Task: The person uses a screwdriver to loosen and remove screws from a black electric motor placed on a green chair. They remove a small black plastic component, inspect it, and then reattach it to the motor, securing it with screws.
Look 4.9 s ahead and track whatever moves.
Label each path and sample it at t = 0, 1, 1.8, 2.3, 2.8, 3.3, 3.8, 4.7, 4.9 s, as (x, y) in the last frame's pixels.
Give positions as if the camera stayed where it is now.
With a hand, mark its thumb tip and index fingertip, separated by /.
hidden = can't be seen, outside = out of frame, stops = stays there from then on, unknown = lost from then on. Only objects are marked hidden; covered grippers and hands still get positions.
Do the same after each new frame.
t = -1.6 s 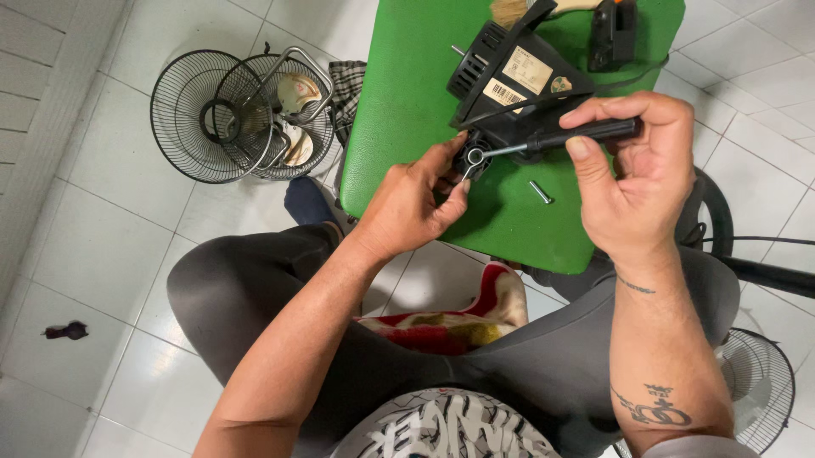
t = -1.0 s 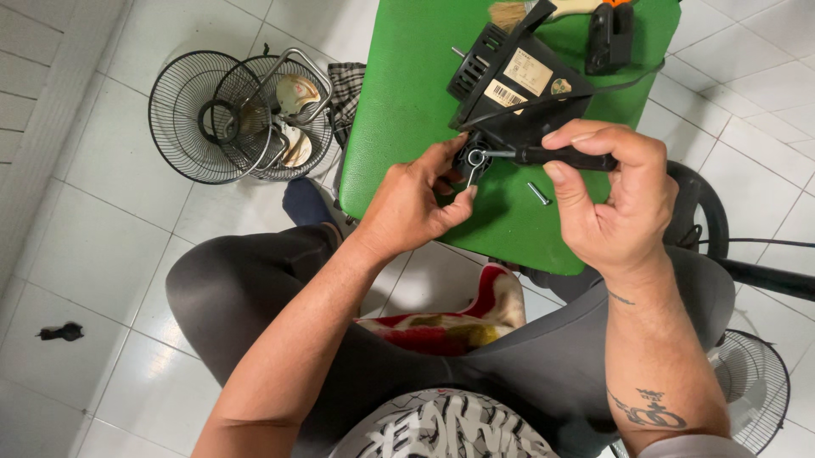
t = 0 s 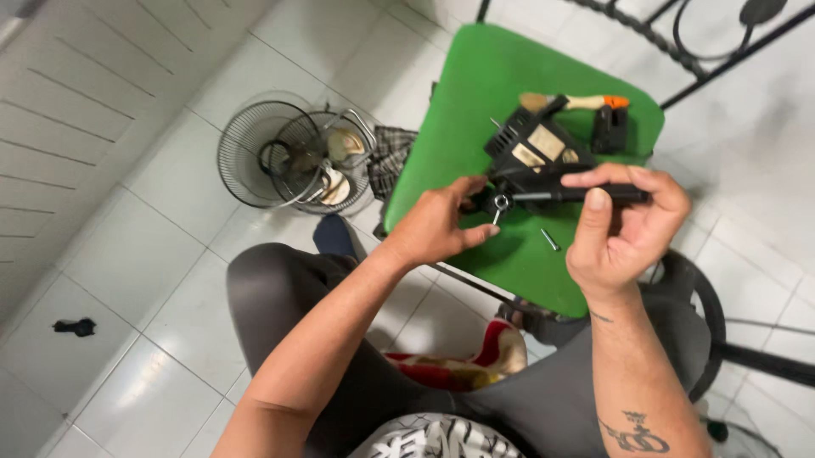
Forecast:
black-handled screwdriver: (579, 195) outside outside outside outside outside (551, 181) (579, 183) (562, 184)
silver wire spring: (500, 205) hidden hidden hidden hidden hidden hidden (512, 152) (512, 152)
left hand: (492, 231)/(481, 175) outside outside outside outside outside (477, 151)/(472, 100) (503, 193)/(486, 143) (509, 186)/(495, 143)
right hand: (588, 187)/(627, 174) outside outside outside outside outside (491, 170)/(490, 153) (548, 176)/(548, 170) (535, 178)/(536, 172)

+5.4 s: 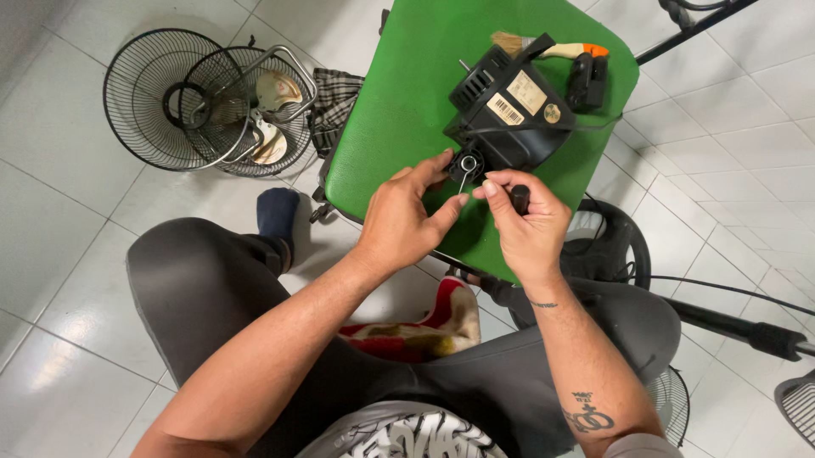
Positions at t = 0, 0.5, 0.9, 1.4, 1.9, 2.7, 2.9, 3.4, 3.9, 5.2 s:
black-handled screwdriver: (520, 197) (508, 195) (505, 193) (507, 194) (509, 195) (488, 207) (493, 207) (500, 203) (502, 200) (487, 201)
black electric fan motor: (513, 108) (499, 110) (492, 110) (494, 111) (492, 111) (496, 114) (497, 113) (502, 112) (503, 109) (517, 105)
left hand: (462, 202)/(447, 150) (464, 205)/(448, 152) (464, 205)/(450, 151) (457, 202)/(446, 153) (456, 199)/(447, 154) (454, 200)/(448, 156) (457, 200)/(447, 155) (457, 200)/(447, 154) (462, 203)/(446, 153) (454, 187)/(459, 178)
right hand: (490, 184)/(489, 177) (478, 182)/(479, 173) (475, 181)/(477, 174) (477, 182)/(477, 175) (477, 181)/(478, 175) (469, 189)/(473, 173) (469, 187)/(473, 171) (471, 190)/(482, 170) (475, 186)/(484, 174) (470, 186)/(477, 177)

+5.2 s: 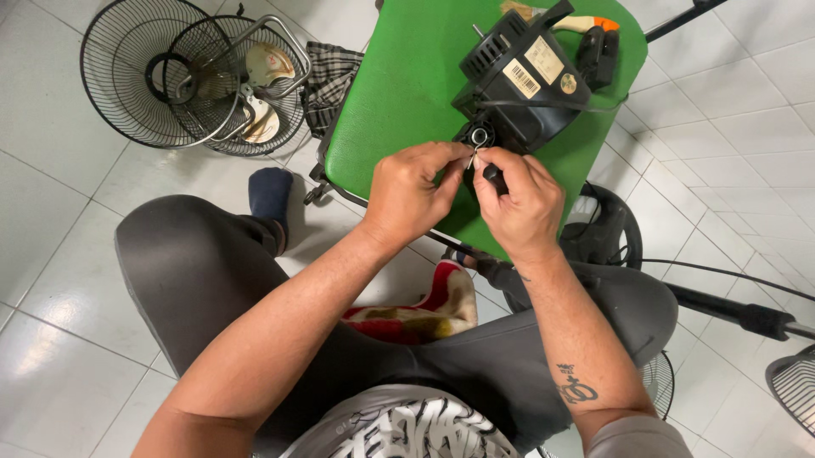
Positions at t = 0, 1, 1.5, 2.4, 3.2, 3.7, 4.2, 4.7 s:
black-handled screwdriver: (494, 178) (501, 174) (501, 172) (513, 168) (532, 185) (529, 190) (526, 189) (504, 165)
left hand: (461, 163)/(467, 153) (464, 164)/(465, 149) (463, 161)/(461, 151) (470, 161)/(462, 145) (484, 184)/(491, 172) (481, 173)/(474, 127) (475, 167)/(455, 121) (459, 168)/(452, 120)
right hand: (477, 162)/(485, 153) (478, 161)/(489, 141) (478, 161)/(492, 140) (485, 152)/(496, 144) (500, 178)/(508, 157) (492, 181)/(497, 166) (493, 166)/(500, 162) (478, 146)/(483, 141)

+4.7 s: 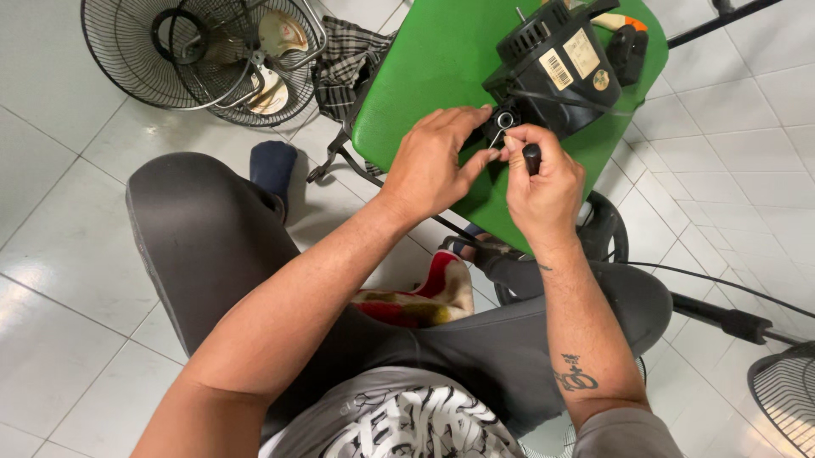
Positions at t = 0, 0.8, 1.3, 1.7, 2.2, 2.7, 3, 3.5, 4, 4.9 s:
black-handled screwdriver: (532, 158) (518, 157) (535, 146) (537, 143) (514, 194) (465, 193) (473, 192) (538, 215) (543, 193) (304, 153)
black electric fan motor: (558, 69) (552, 66) (552, 65) (550, 64) (563, 67) (565, 66) (581, 66) stops
silver wire spring: (504, 122) (502, 121) (501, 120) (499, 119) (501, 103) (506, 103) (526, 93) stops
left hand: (488, 157)/(488, 108) (486, 152)/(490, 109) (486, 153)/(491, 112) (484, 149)/(489, 109) (488, 127)/(489, 86) (489, 127)/(490, 85) (477, 122)/(478, 85) (430, 77)/(437, 56) (318, 53)/(319, 40) (275, 130)/(284, 137)
right hand: (509, 137)/(514, 132) (502, 135)/(509, 131) (504, 132)/(508, 124) (503, 130)/(505, 126) (477, 179)/(495, 164) (458, 190)/(459, 183) (464, 189)/(467, 178) (448, 206)/(465, 184) (449, 180)/(465, 155) (277, 120)/(287, 105)

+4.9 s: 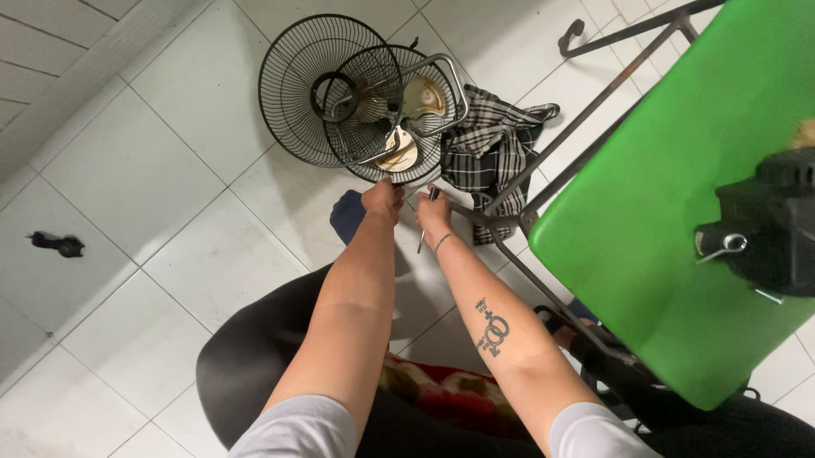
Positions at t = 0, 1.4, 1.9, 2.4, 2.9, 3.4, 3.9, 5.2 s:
black-handled screwdriver: (428, 214) (421, 185) (592, 253) outside (790, 346) (778, 335) (757, 342) (784, 333)
black electric fan motor: (770, 229) (770, 229) (770, 229) (770, 229) (770, 229) (808, 233) outside outside
silver wire spring: (732, 244) (732, 244) (732, 244) (732, 244) (749, 282) (743, 291) (754, 293) (751, 288)
left hand: (390, 172)/(395, 178) (399, 182)/(401, 181) (537, 184)/(538, 166) (729, 285)/(733, 221) (714, 318)/(743, 251) (708, 321)/(734, 266) (713, 321)/(741, 269) (717, 322)/(718, 301)
right hand: (413, 179)/(422, 163) (410, 168)/(415, 170) (568, 227)/(563, 222) (810, 313)/(800, 308) (764, 307)/(762, 302) (746, 301)/(738, 297) (736, 308)/(759, 303) (742, 302)/(743, 294)

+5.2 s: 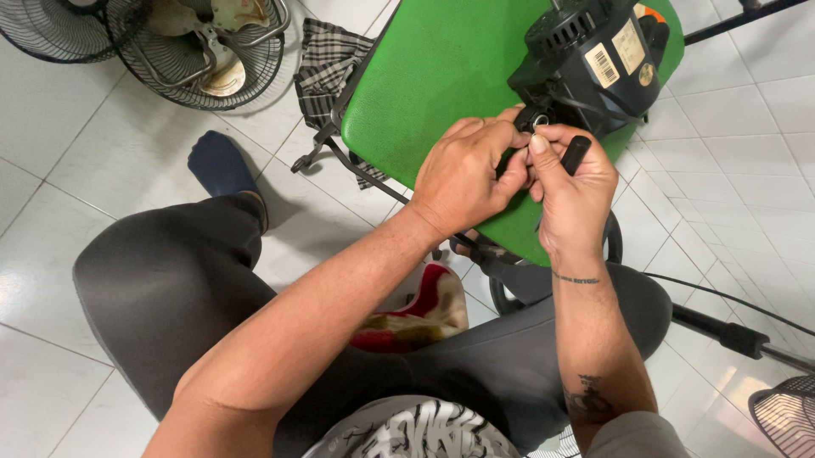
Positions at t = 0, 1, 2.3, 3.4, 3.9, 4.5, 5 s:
black-handled screwdriver: (573, 156) (569, 173) (576, 166) (586, 169) (586, 173) (567, 164) (562, 162)
left hand: (522, 162)/(518, 142) (522, 160)/(524, 135) (529, 154)/(525, 105) (521, 158)/(515, 135) (523, 155)/(513, 129) (517, 146)/(516, 119) (518, 143)/(517, 128)
right hand: (539, 139)/(540, 133) (549, 141)/(550, 130) (549, 139)/(550, 133) (558, 142)/(561, 131) (551, 147)/(563, 135) (537, 147)/(553, 134) (536, 145)/(549, 135)

